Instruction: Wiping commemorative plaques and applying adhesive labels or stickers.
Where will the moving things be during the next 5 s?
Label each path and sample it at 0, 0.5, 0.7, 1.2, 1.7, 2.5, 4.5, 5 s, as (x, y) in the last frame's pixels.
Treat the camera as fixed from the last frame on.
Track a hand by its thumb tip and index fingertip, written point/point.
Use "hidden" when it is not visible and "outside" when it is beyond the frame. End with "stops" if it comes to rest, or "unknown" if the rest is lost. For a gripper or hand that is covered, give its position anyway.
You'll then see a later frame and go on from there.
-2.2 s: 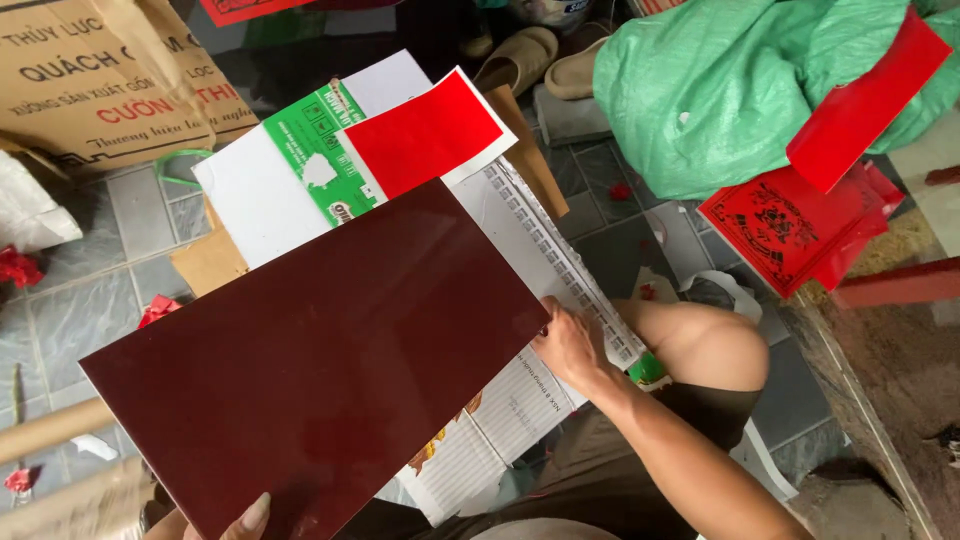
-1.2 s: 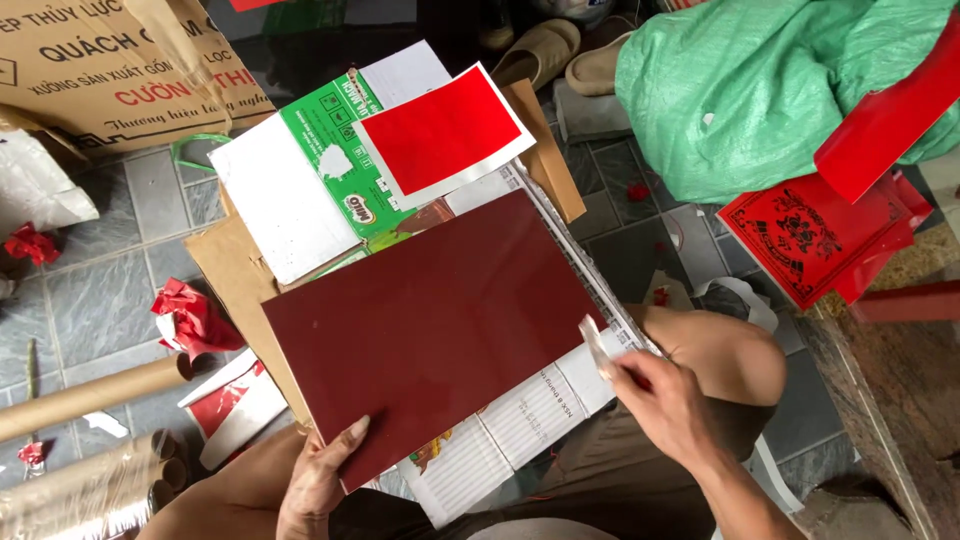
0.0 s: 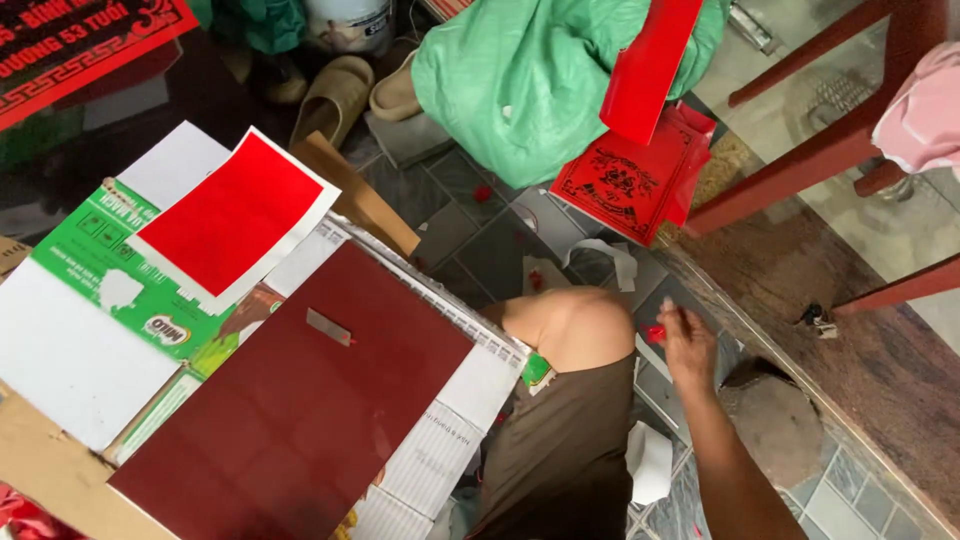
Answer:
right hand: (669, 311)/(667, 301) (611, 361)/(611, 362) (620, 356)/(620, 361) (629, 265)/(614, 263) (625, 263)/(614, 252) (512, 374)/(505, 369) (561, 226)/(554, 217) (516, 148)/(502, 141)

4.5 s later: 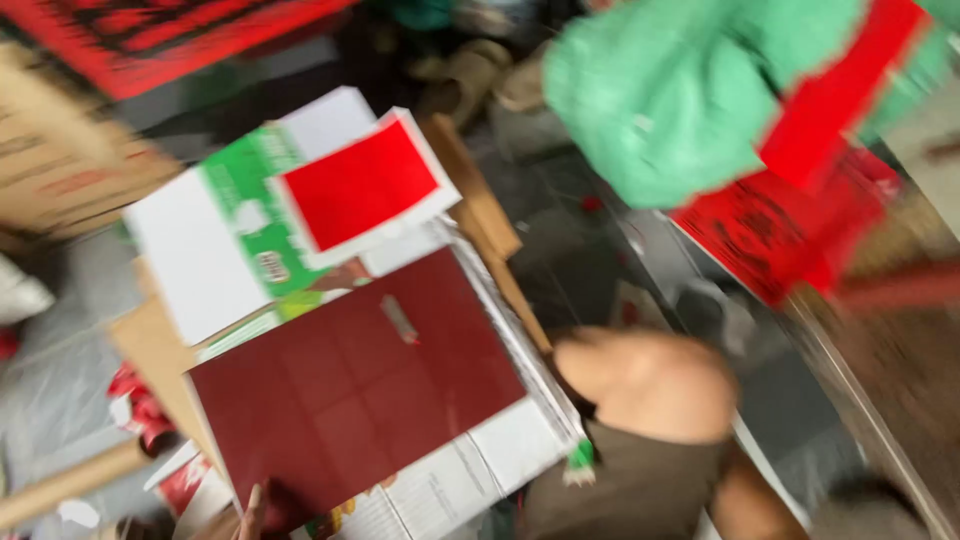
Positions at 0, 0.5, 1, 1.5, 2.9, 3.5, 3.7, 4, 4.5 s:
dark red glossy plaque: hidden (372, 378) (348, 379) (333, 401) (343, 391) (326, 404) (320, 407) (351, 382) (326, 391)
off-white wiping cloth: hidden hidden hidden (355, 428) (257, 494) (262, 433) (298, 318) (267, 467) (270, 467)
right hand: (679, 277)/(674, 264) (662, 184)/(649, 171) unknown

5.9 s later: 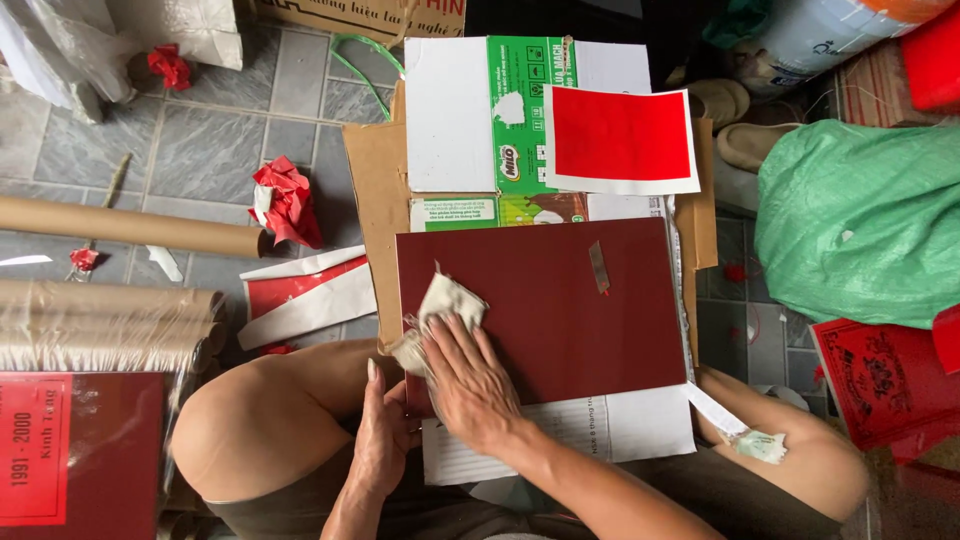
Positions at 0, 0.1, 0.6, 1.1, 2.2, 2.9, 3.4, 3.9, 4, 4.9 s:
dark red glossy plaque: (540, 315) (546, 315) (540, 310) (554, 304) (578, 318) stops
off-white wiping cloth: (437, 321) (436, 266) (482, 317) (438, 236) (526, 215) (507, 140) stops
red sticker with white backing: (619, 139) (619, 139) (619, 139) (619, 139) (619, 139) (615, 166) (662, 255) (552, 413) (552, 413) (534, 433)
left hand: (372, 370)/(437, 375) (371, 369)/(436, 373) (374, 370)/(437, 376) (372, 371)/(438, 379) (284, 413)/(295, 421) unknown
right hand: (448, 365)/(447, 318) (437, 328)/(433, 279) (480, 359)/(491, 309) (441, 281)/(452, 238) (558, 209)/(560, 190) (674, 166)/(729, 157) (796, 292)/(792, 292) (686, 414)/(675, 379) (690, 393)/(682, 355) (658, 428)/(661, 443)

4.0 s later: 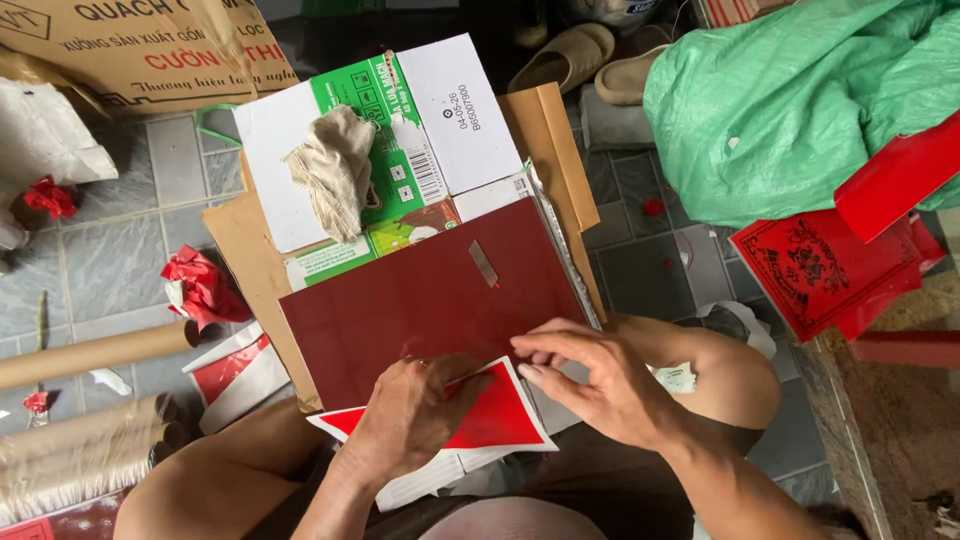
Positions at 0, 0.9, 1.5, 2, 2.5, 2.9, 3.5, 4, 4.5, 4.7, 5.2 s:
red sticker with white backing: (447, 417) (435, 441) (490, 438) (480, 416) (471, 386) (456, 402) (461, 370) (445, 440) (435, 433) (444, 407) (469, 401)
left hand: (481, 377)/(476, 371) (507, 423)/(511, 420) (513, 427)/(517, 421) (439, 364)/(449, 375) (386, 360)/(401, 364) (404, 349)/(407, 368) (361, 383)/(372, 371) (408, 387)/(403, 385) (441, 396)/(440, 392) (440, 392)/(441, 382) (449, 395)/(459, 380)
right hand: (531, 368)/(521, 334) (528, 405)/(539, 416) (543, 400)/(535, 416) (677, 324)/(700, 289) (527, 378)/(522, 381) (522, 364)/(530, 315) (530, 371)/(526, 370) (484, 344)/(482, 291) (454, 377)/(456, 375) (460, 369)/(462, 372) (479, 352)/(481, 368)

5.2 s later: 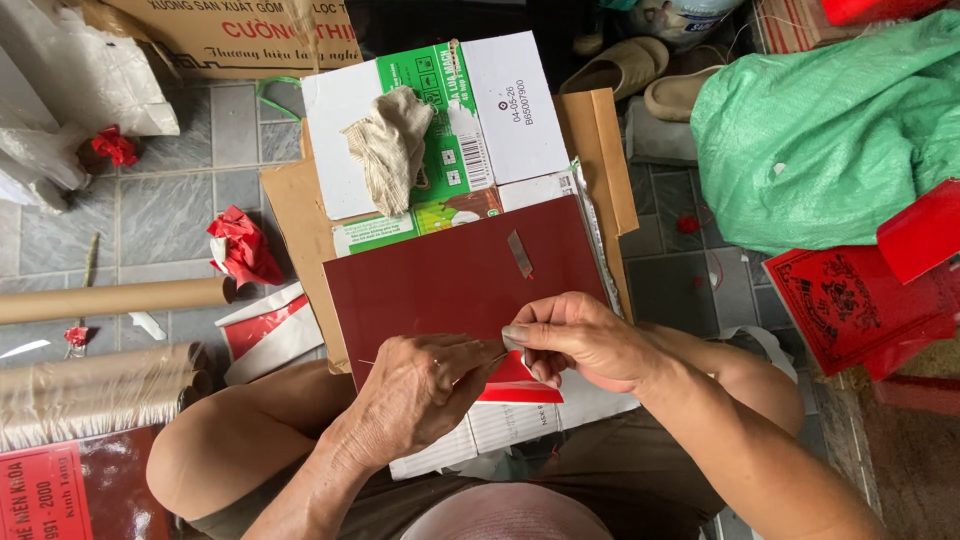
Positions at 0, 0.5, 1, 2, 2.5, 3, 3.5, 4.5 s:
red sticker with white backing: (495, 381) (519, 370) (476, 362) (396, 332) (393, 328) (399, 330) (398, 329) (389, 325)
left hand: (484, 369)/(494, 356) (462, 364)/(466, 371) (382, 381)/(396, 379) (392, 403)/(393, 434) (395, 410)/(375, 417) (411, 419)/(385, 385) (410, 419)/(383, 386) (399, 418)/(369, 386)
right hand: (516, 333)/(515, 349) (715, 261)/(734, 249) (551, 323)/(547, 315) (390, 267)/(398, 254) (387, 258)/(393, 249) (387, 255)/(394, 252) stops

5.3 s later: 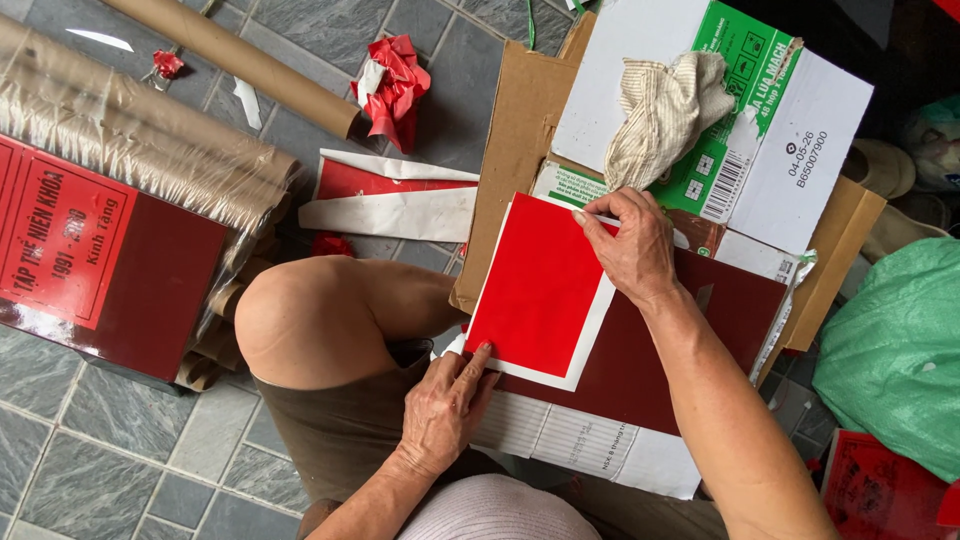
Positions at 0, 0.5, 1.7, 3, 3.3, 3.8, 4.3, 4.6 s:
left hand: (491, 379)/(486, 338) (491, 379)/(486, 337) (520, 336)/(515, 280) (521, 330)/(511, 266) (516, 341)/(506, 280) (475, 401)/(466, 347) (490, 395)/(482, 347) (524, 341)/(522, 295)
right hand: (578, 217)/(590, 219) (577, 216)/(588, 219) (581, 219)/(593, 218) (539, 243)/(524, 204) (537, 243)/(522, 197) (537, 233)/(521, 186) (522, 313)/(534, 269) (547, 391)/(567, 352)

